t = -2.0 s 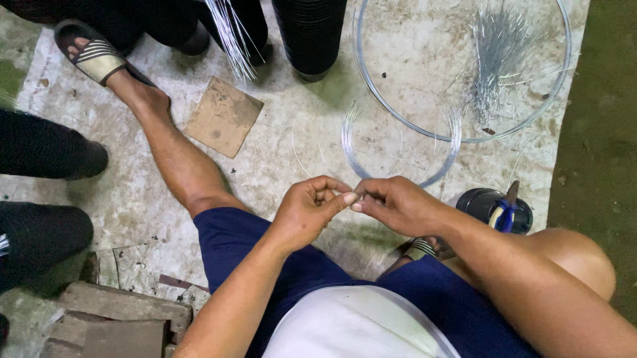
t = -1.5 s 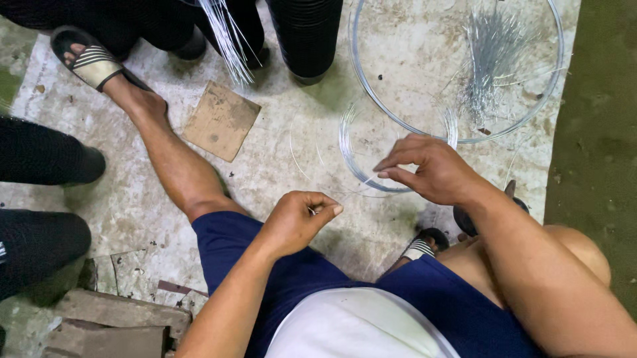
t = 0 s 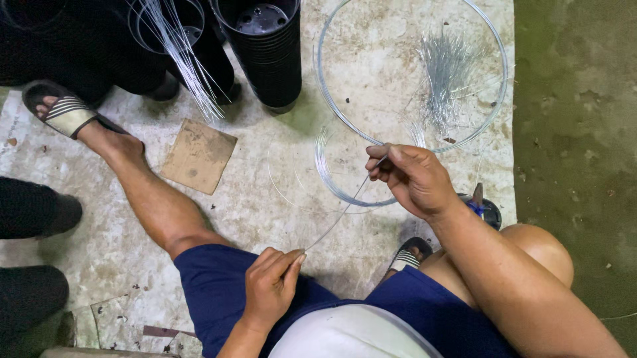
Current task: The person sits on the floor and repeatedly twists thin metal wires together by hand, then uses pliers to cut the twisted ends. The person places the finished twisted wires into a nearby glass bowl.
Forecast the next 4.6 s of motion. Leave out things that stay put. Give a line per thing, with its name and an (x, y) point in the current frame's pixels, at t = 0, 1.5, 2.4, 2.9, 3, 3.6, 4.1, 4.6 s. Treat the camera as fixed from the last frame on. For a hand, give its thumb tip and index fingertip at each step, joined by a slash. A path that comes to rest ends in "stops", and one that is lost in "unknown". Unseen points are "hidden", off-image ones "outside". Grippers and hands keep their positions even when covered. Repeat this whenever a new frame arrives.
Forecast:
twisted thin metal wire: (345, 210) (354, 210) (326, 214) (349, 208) (349, 206) (357, 197) (354, 195) (466, 83)
left hand: (301, 259)/(300, 253) (317, 269)/(316, 263) (318, 246)/(319, 244) (327, 257)/(327, 256) (330, 257)/(329, 257) (334, 250)/(335, 251) (348, 234)/(346, 223) (326, 258)/(320, 246)
right hand: (396, 152)/(374, 153) (397, 143)/(389, 144) (385, 146)/(375, 146) (369, 161)/(361, 167) (367, 162)/(359, 167) (363, 171)/(359, 174) (347, 202)/(343, 206) (463, 88)/(455, 91)

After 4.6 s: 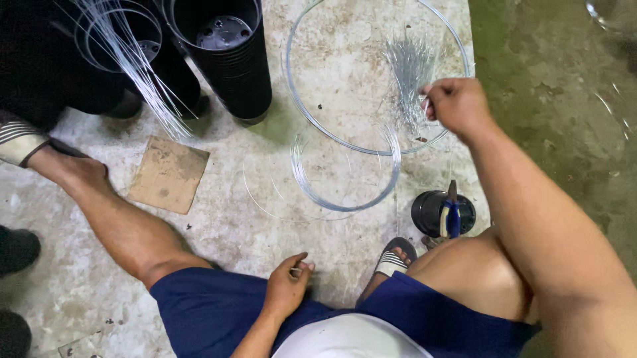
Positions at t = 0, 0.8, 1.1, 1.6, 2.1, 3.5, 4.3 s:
curved thin metal wire: (294, 220) (294, 220) (294, 220) (318, 217) (354, 200) (245, 296) outside
left hand: (313, 267)/(307, 255) (312, 270)/(307, 261) (318, 252)/(320, 237) (333, 235)/(332, 229) (345, 202)/(341, 196) (203, 209)/(214, 195) (252, 197)/(256, 186)
right hand: (427, 89)/(421, 93) (413, 174)/(411, 152) (403, 198)/(397, 173) (411, 195)/(403, 168) (389, 199)/(402, 199) (356, 181)/(341, 171) (325, 247)/(318, 256)

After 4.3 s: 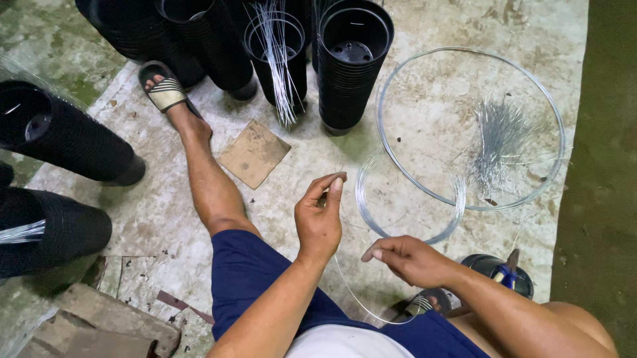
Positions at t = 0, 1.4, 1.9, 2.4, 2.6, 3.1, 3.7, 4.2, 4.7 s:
curved thin metal wire: (354, 296) (354, 243) (361, 238) (396, 237) (400, 238) (401, 237) (397, 211) (390, 230) (386, 229)
left hand: (339, 183)/(344, 176) (343, 190)/(351, 185) (326, 194)/(335, 191) (270, 204)/(277, 201) (261, 204)/(267, 203) (264, 211)/(274, 208) (365, 233)/(362, 224) (394, 231)/(395, 229) (392, 227)/(392, 226)
right hand: (376, 254)/(366, 261) (357, 252)/(357, 237) (372, 245)/(373, 241) (426, 246)/(433, 241) (432, 248)/(440, 243) (427, 249)/(429, 246) (420, 223)/(421, 223) (402, 238)/(401, 237) (404, 237)/(396, 234)

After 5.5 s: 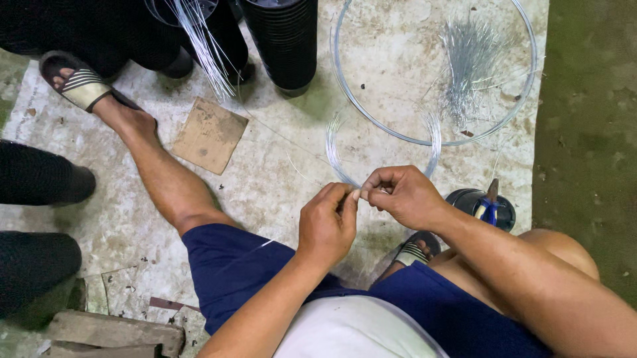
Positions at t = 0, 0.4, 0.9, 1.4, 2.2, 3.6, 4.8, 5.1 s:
curved thin metal wire: (356, 192) (355, 200) (351, 207) (356, 212) (353, 209) (356, 209) (360, 187) (356, 177)
left hand: (355, 195)/(354, 193) (353, 201)/(353, 209) (348, 208)/(344, 209) (355, 214)/(353, 226) (353, 215)/(351, 212) (355, 218)/(358, 200) (360, 191)/(365, 188) (355, 183)/(360, 176)
right hand: (366, 197)/(364, 197) (366, 209)/(366, 201) (361, 208)/(361, 214) (367, 219)/(364, 211) (366, 209)/(363, 212) (367, 216)/(368, 208) (374, 178)/(371, 179) (366, 177)/(364, 180)

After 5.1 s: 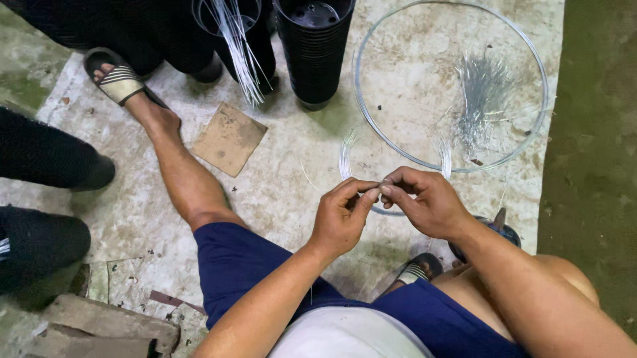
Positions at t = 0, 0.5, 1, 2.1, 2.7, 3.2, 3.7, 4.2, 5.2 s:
curved thin metal wire: (375, 190) (339, 176) (273, 170) (262, 175) (273, 175) (344, 182) (364, 187) (371, 182) (364, 196)
straight thin metal wire: hidden hidden hidden (284, 85) (404, 168) (362, 206) (363, 213) (371, 205) (362, 198)
left hand: (375, 195)/(379, 189) (337, 174)/(341, 176) (273, 164)/(286, 162) (260, 178)/(271, 174) (270, 173)/(278, 172) (344, 180)/(346, 180) (363, 186)/(364, 183) (371, 182)/(375, 182) (359, 202)/(360, 193)
right hand: (385, 190)/(383, 193) (347, 180)/(350, 186) (311, 129)/(312, 134) (312, 119)/(314, 124) (399, 172)/(402, 167) (385, 185)/(387, 182) (382, 187)/(381, 175) (384, 181)/(378, 177) (378, 192)/(372, 192)

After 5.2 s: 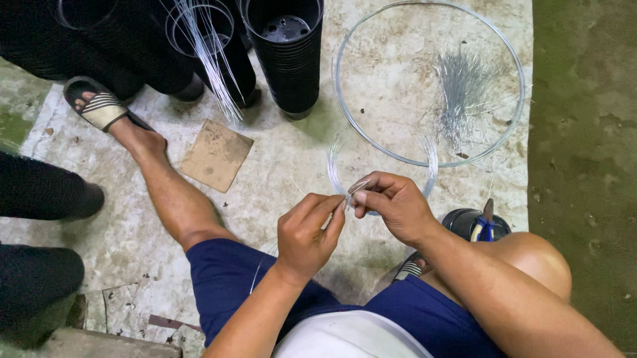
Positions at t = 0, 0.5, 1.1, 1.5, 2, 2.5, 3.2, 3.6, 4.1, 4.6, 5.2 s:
curved thin metal wire: (345, 200) (344, 205) (342, 209) (340, 210) (340, 207) (339, 205) (347, 236) (340, 218) (338, 203) (346, 219) (350, 233)
straight thin metal wire: (344, 202) (343, 206) (341, 210) (339, 211) (339, 208) (338, 207) (347, 237) (340, 219) (337, 204) (345, 220) (349, 234)
left hand: (340, 205)/(340, 197) (338, 211)/(340, 202) (335, 216)/(338, 206) (335, 217)/(336, 209) (336, 212)/(340, 213) (338, 207)/(336, 203) (338, 245)/(342, 241) (336, 227)/(338, 223) (333, 208)/(332, 203) (339, 227)/(341, 221) (344, 241)/(344, 237)
right hand: (360, 194)/(354, 195) (361, 194)/(355, 195) (355, 199)/(351, 200) (352, 202)/(348, 202) (352, 208)/(350, 206) (349, 214)/(345, 204) (358, 229)/(354, 228) (353, 221)/(348, 218) (351, 212)/(352, 205) (357, 221)/(354, 215) (358, 227)/(359, 229)

